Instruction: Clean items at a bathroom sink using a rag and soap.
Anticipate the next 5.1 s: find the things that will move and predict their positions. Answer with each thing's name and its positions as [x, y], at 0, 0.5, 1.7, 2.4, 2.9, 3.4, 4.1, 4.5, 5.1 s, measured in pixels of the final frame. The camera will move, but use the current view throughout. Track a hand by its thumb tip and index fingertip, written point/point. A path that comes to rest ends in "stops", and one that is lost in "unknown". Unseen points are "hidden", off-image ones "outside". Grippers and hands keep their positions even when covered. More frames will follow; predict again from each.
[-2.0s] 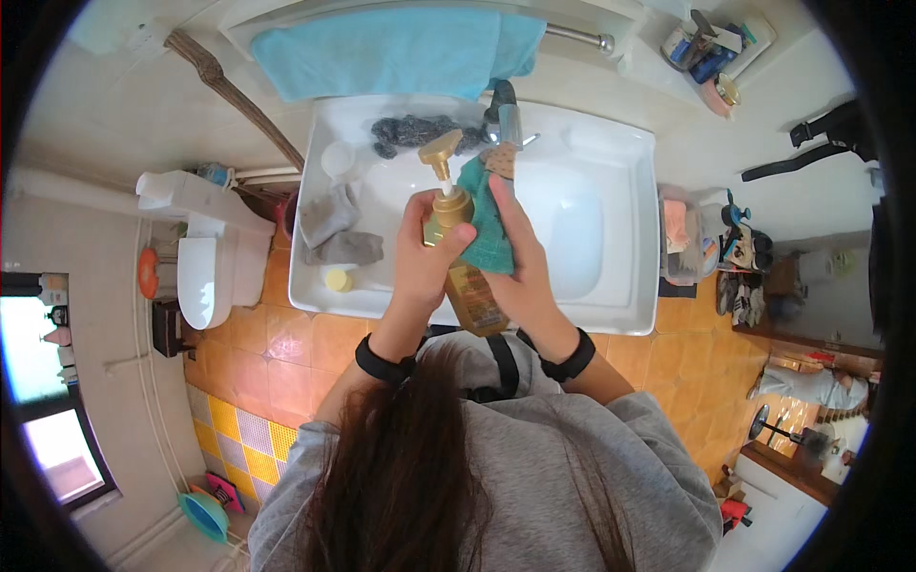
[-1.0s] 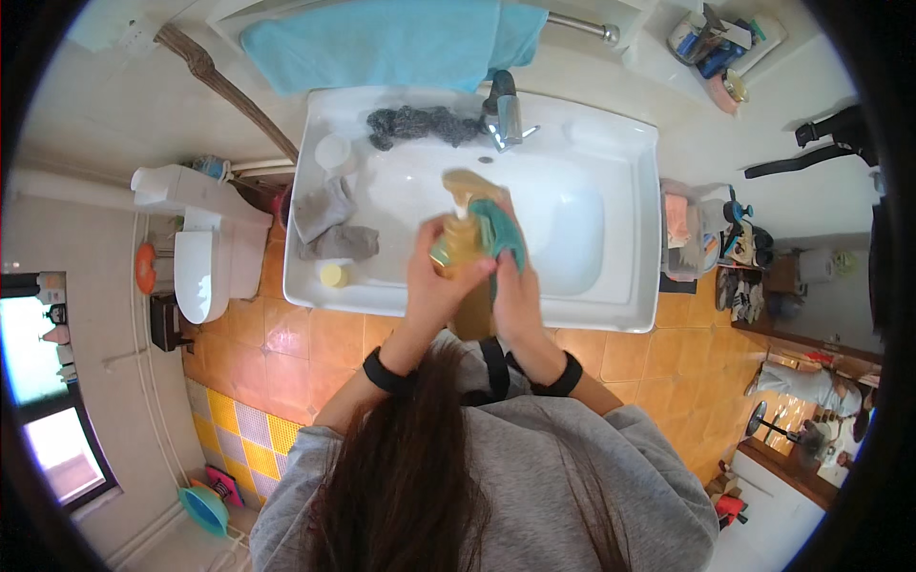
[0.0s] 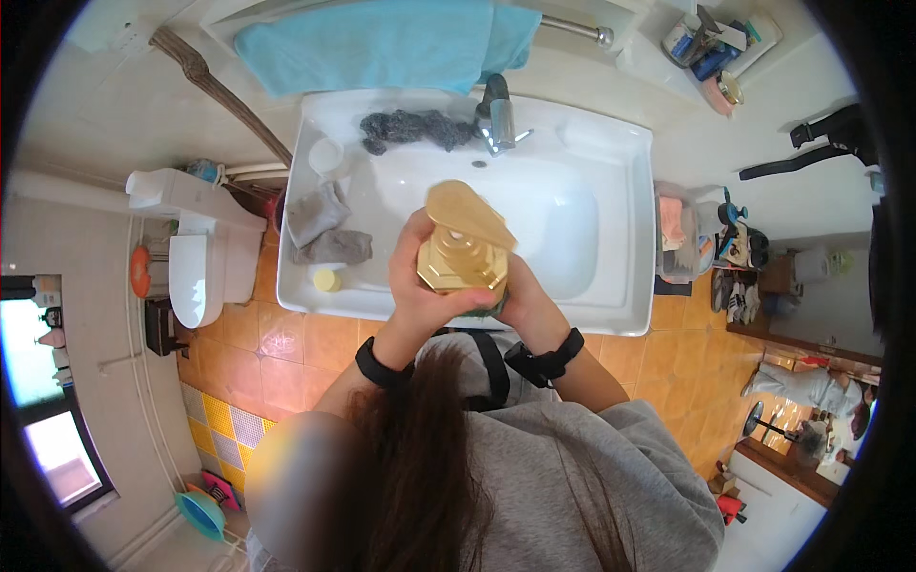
gold pump bottle: [464, 257] [483, 274] [729, 2] outside outside [654, 30] stops
green rag: [490, 307] [490, 320] [586, 307] [575, 296] [562, 303] [549, 310] [458, 288] [458, 300] [431, 241]
light grey cloth: [316, 212] [316, 212] [316, 212] [316, 212] [316, 212] [316, 212] [316, 212] [325, 209] [362, 269]
left hand: [496, 297]/[446, 206] [504, 303]/[493, 251] [748, 33]/outside [699, 36]/outside [705, 27]/outside [714, 79]/[705, 15] [328, 282]/[317, 268] [326, 241]/[328, 229] [374, 259]/[392, 238]
right hand: [487, 240]/[458, 239] [495, 260]/[476, 258] [614, 297]/[599, 289] [602, 285]/[586, 279] unknown

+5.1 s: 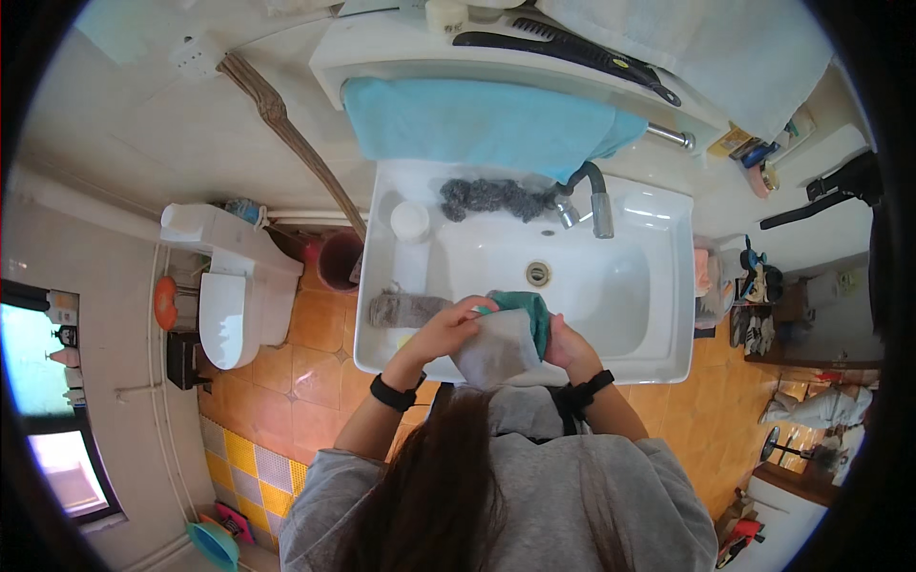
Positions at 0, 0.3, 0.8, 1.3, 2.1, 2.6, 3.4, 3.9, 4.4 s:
green rag: [525, 312] [536, 306] [679, 328] [697, 354] [689, 342] [640, 313] [561, 316] [606, 312] [690, 193]
light grey cloth: [494, 347] [507, 337] [657, 304] [672, 336] [664, 327] stops
white round jar: [411, 222] [411, 222] [409, 222] [360, 160] [350, 18] [346, 12] stops
small yellow jar: [411, 345] [411, 345] [411, 345] [411, 345] [411, 345] [410, 342] [402, 36] [408, 23] [408, 25]
left hand: [472, 328]/[490, 309] [484, 310]/[485, 285] [426, 242]/[397, 205] [377, 192]/[314, 134] [375, 30]/[317, 4] [420, 339]/[396, 313] [416, 64]/[384, 11] [416, 43]/[395, 10] [580, 73]/[576, 41]
right hand: [554, 316]/[520, 303] [525, 336]/[519, 313] [657, 326]/[663, 320] [695, 343]/[689, 344] [696, 336]/[701, 341] [648, 326]/[659, 305] [574, 305]/[576, 282] [624, 280]/[621, 281] [679, 137]/[685, 114]

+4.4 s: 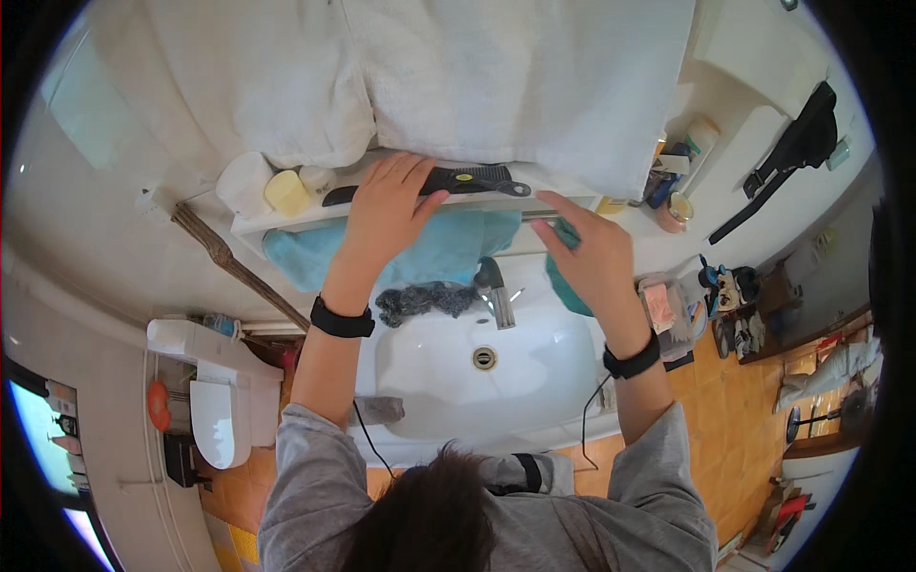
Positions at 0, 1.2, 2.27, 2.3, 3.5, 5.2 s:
green rag: [564, 275] [536, 412] [524, 388] [526, 393] [517, 388] [479, 428]
black wide-tooth comb with yellow sticker: [455, 177] [449, 385] [454, 394] [453, 395] [487, 405] [478, 406]
left hand: [439, 192]/[430, 162] [426, 376]/[437, 377] [427, 384]/[441, 386] [427, 382]/[440, 385] [479, 432]/[479, 429] [461, 426]/[466, 408]
right hand: [543, 224]/[547, 197] [532, 375]/[544, 368] [518, 381]/[519, 369] [519, 380]/[520, 369] [513, 379]/[515, 369] [493, 401]/[490, 392]

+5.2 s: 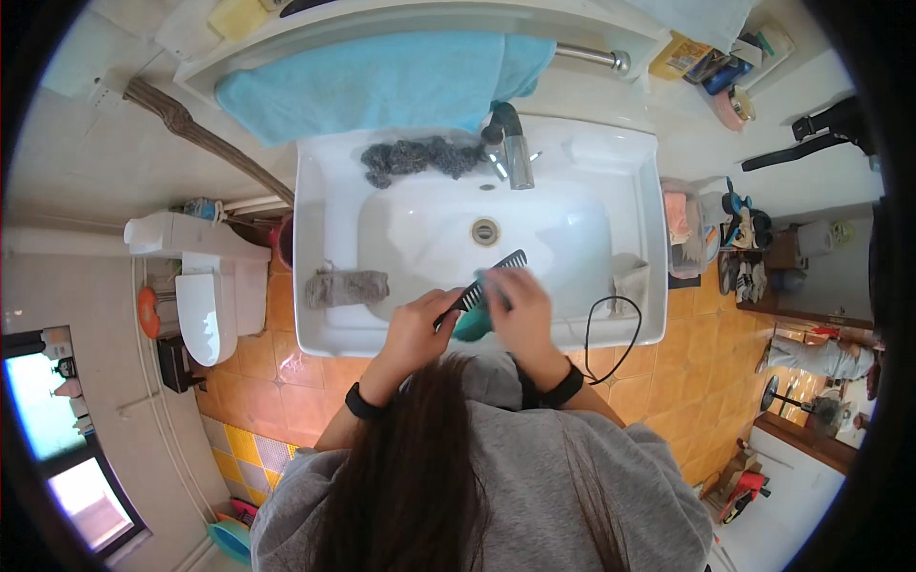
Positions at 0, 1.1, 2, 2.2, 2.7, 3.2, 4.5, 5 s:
green rag: [475, 317] [469, 290] [490, 307] [480, 312] [482, 299] [472, 322] [464, 301] [464, 314]
black wide-tooth comb with yellow sticker: [477, 289] [455, 267] [425, 248] [426, 248] [425, 245] [424, 246] [422, 259] [426, 260]
left hand: [454, 313]/[462, 289] [449, 279]/[454, 273] [415, 243]/[418, 252] [416, 243]/[420, 253] [414, 244]/[419, 250] [414, 241]/[419, 249] [417, 242]/[433, 258] [403, 237]/[443, 272]
right hand: [495, 284]/[493, 272] [470, 290]/[465, 274] [472, 332]/[465, 326] [484, 314]/[479, 303] [472, 322]/[462, 313] [479, 324]/[466, 310] [467, 320]/[456, 307] [465, 303]/[459, 287]

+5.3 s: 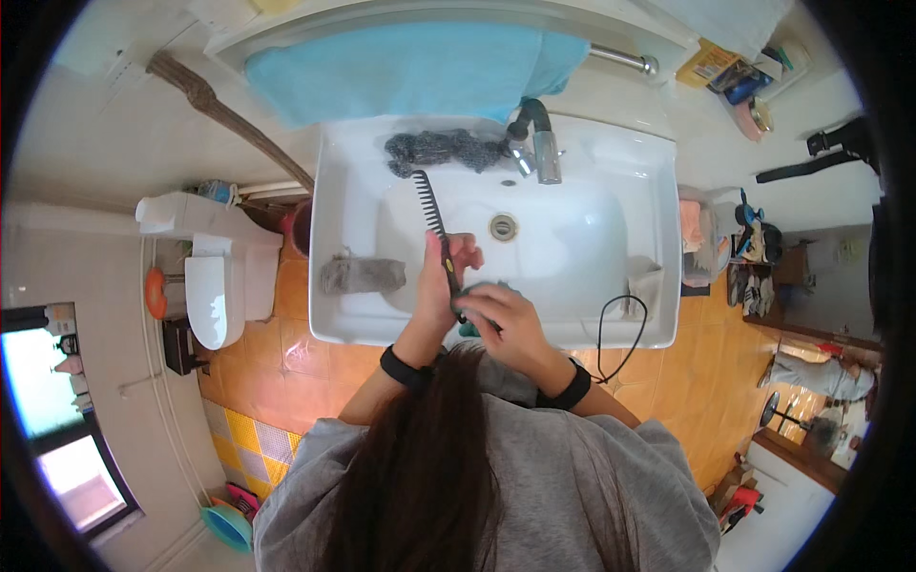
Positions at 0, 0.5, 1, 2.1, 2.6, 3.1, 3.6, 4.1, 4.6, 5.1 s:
green rag: [478, 307] [497, 310] [503, 300] [499, 269] [507, 268] [511, 271] [535, 270] [573, 250] [530, 277] [505, 281]
black wide-tooth comb with yellow sticker: [439, 239] [344, 282] hidden [342, 291] stops
long black fine-tooth comb: hidden outside outside [474, 240] [468, 233] [483, 248] [496, 284] [479, 271] [496, 282] [474, 244]
left hand: [428, 232]/[455, 253] [355, 293]/[331, 275] [408, 8]/outside [442, 252]/[474, 239] [452, 248]/[480, 233] [479, 287]/[486, 257] [477, 316]/[488, 294] [457, 291]/[453, 266] [481, 308]/[493, 279] [469, 254]/[473, 227]
right hand: [473, 311]/[465, 301] [501, 300]/[493, 293] [504, 293]/[497, 285] [474, 288]/[469, 277] [481, 301]/[474, 283] [487, 294]/[484, 277] [531, 261]/[534, 248] [574, 251]/[579, 242] [540, 252]/[545, 243] [513, 270]/[517, 259]

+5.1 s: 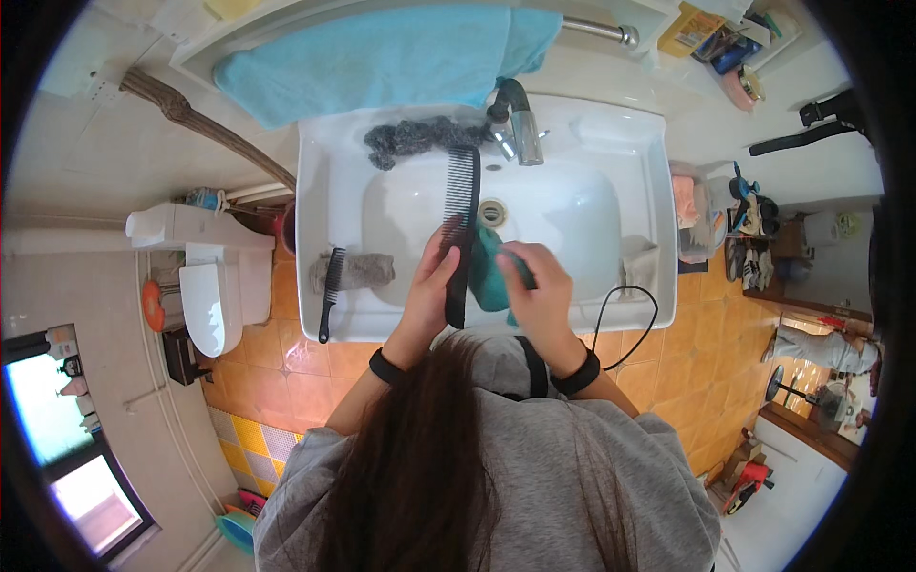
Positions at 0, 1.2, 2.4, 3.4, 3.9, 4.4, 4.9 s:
green rag: [492, 272] [464, 288] [516, 276] [647, 43] [583, 21] outside [362, 19]
black wide-tooth comb with yellow sticker: [331, 292] [331, 292] [416, 244] [426, 221] [414, 215] [349, 218] [270, 188]
long black fine-tooth comb: [459, 235] [396, 220] [411, 230] [424, 212] [413, 203] [350, 205] [278, 172]
left hand: [454, 246]/[458, 218] [391, 264]/[386, 231] [443, 277]/[437, 258] [444, 254]/[455, 251] [428, 246]/[439, 244] [356, 254]/[363, 224] [278, 234]/[250, 192]
right hand: [500, 260]/[504, 248] [464, 321]/[461, 314] [517, 295]/[528, 274] [640, 66]/[646, 24] outside outside [386, 36]/[381, 26]

